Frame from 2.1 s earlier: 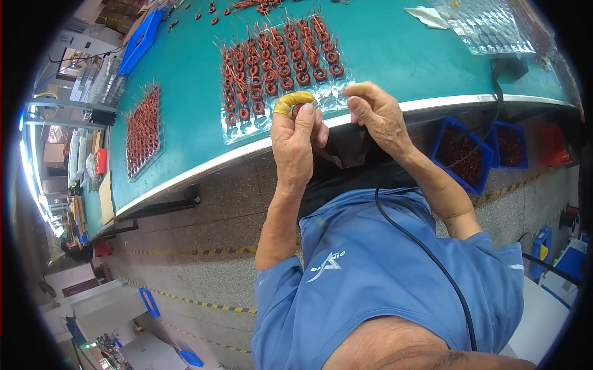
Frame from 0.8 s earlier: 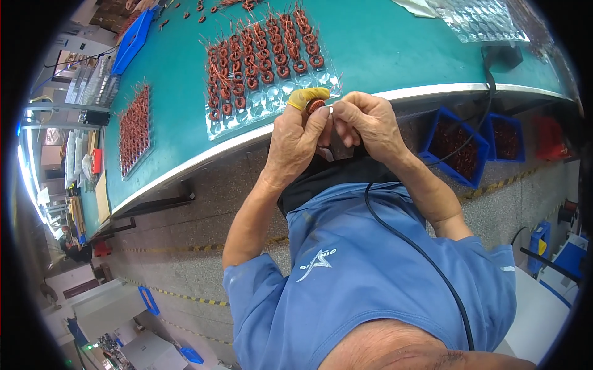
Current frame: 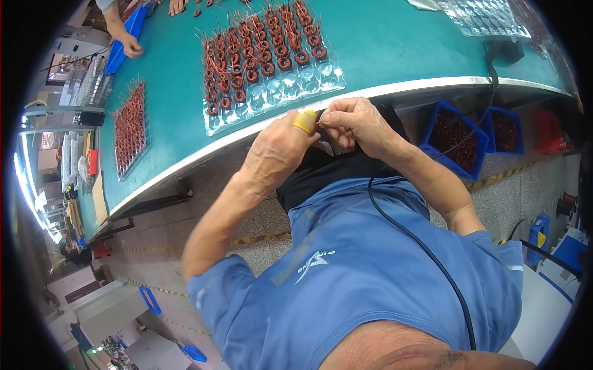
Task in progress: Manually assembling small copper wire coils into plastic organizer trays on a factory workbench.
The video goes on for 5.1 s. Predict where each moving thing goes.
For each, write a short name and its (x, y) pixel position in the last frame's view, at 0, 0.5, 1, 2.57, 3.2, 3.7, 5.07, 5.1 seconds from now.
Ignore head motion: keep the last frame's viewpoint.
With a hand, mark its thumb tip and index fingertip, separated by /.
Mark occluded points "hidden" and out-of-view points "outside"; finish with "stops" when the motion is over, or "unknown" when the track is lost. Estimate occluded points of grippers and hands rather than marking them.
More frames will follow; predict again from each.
copper wire ring coil: (302, 116) (293, 125) (292, 124) hidden (257, 90) stops
left hand: (314, 139)/(308, 125) (299, 123)/(299, 102) (291, 121)/(303, 114) (258, 93)/(251, 89) (257, 94)/(248, 90) (284, 87)/(298, 74) (295, 113)/(307, 103) (291, 112)/(302, 101)
right hand: (325, 118)/(326, 128) (306, 109)/(303, 100) (303, 107)/(301, 115) (350, 10)/(351, 10) outside (307, 115)/(277, 83) (322, 122)/(318, 111) (320, 124)/(316, 112)

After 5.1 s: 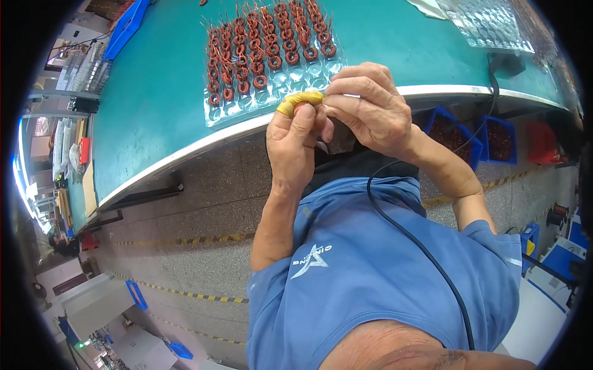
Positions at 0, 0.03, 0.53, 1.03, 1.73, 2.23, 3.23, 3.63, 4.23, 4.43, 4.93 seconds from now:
copper wire ring coil: (302, 109) (300, 108) (295, 103) (300, 103) (317, 105) (313, 109) (302, 113) (304, 119) (292, 99) (289, 92) (280, 78)
left hand: (306, 105)/(318, 96) (302, 103)/(314, 93) (293, 98)/(300, 89) (314, 101)/(309, 85) (318, 106)/(330, 106) (322, 106)/(312, 91) (300, 113)/(305, 99) (306, 117)/(310, 107) (301, 118)/(309, 110) (298, 116)/(303, 108) (281, 82)/(272, 74)
right hand: (333, 116)/(332, 104) (332, 118)/(330, 105) (323, 71)/(315, 85) (323, 86)/(322, 87) (330, 89)/(331, 88) (331, 95)/(331, 110) (323, 99)/(330, 111) (317, 101)/(320, 107) (311, 103)/(309, 93) (303, 105)/(300, 100) (331, 13)/(329, 7)

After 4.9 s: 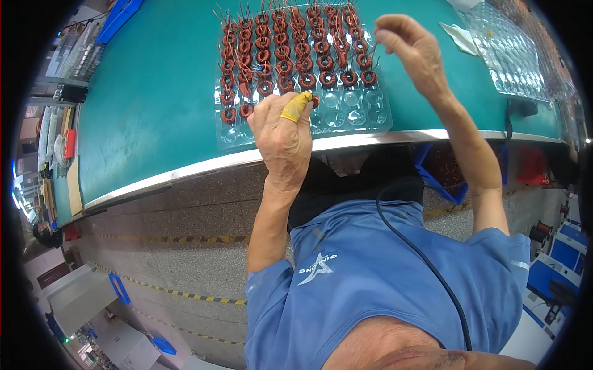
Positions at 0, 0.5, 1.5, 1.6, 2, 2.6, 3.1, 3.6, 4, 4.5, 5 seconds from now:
copper wire ring coil: hidden hidden (412, 25) (412, 25) (412, 22) (374, 104) (361, 131) (361, 133) (367, 131) (369, 129) (358, 125)
left hand: (312, 106)/(304, 97) (299, 108)/(291, 94) (299, 105)/(293, 97) (301, 103)/(295, 97) (297, 101)/(296, 92) (385, 133)/(371, 93) (382, 143)/(372, 114) (382, 142)/(377, 119) (385, 140)/(380, 116) (389, 139)/(383, 115) (377, 131)/(371, 111)
right hand: (381, 35)/(377, 26) outside (424, 24)/(421, 20) (428, 28)/(428, 26) (409, 23)/(412, 18) (390, 102)/(383, 107) (381, 120)/(375, 130) (382, 127)/(376, 126) (386, 124)/(383, 124) (390, 120)/(382, 122) (381, 121)/(378, 117)

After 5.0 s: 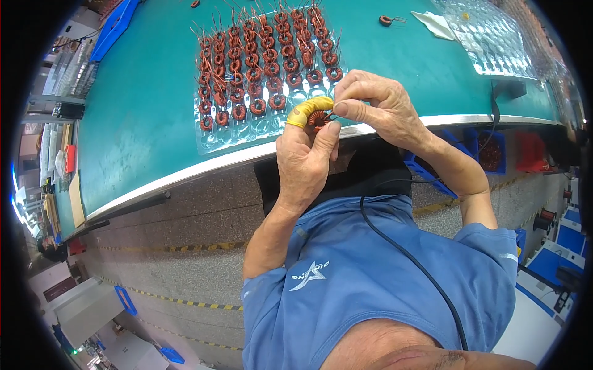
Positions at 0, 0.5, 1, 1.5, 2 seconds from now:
copper wire ring coil: (319, 120) (313, 115) (313, 113) (303, 117) (296, 121)
left hand: (336, 123)/(331, 105) (331, 114)/(326, 100) (329, 112)/(319, 100) (319, 115)/(317, 103) (304, 117)/(300, 104)
right hand: (339, 113)/(338, 110) (330, 111)/(332, 106) (328, 111)/(330, 105) (320, 110)/(325, 109) (310, 113)/(317, 111)

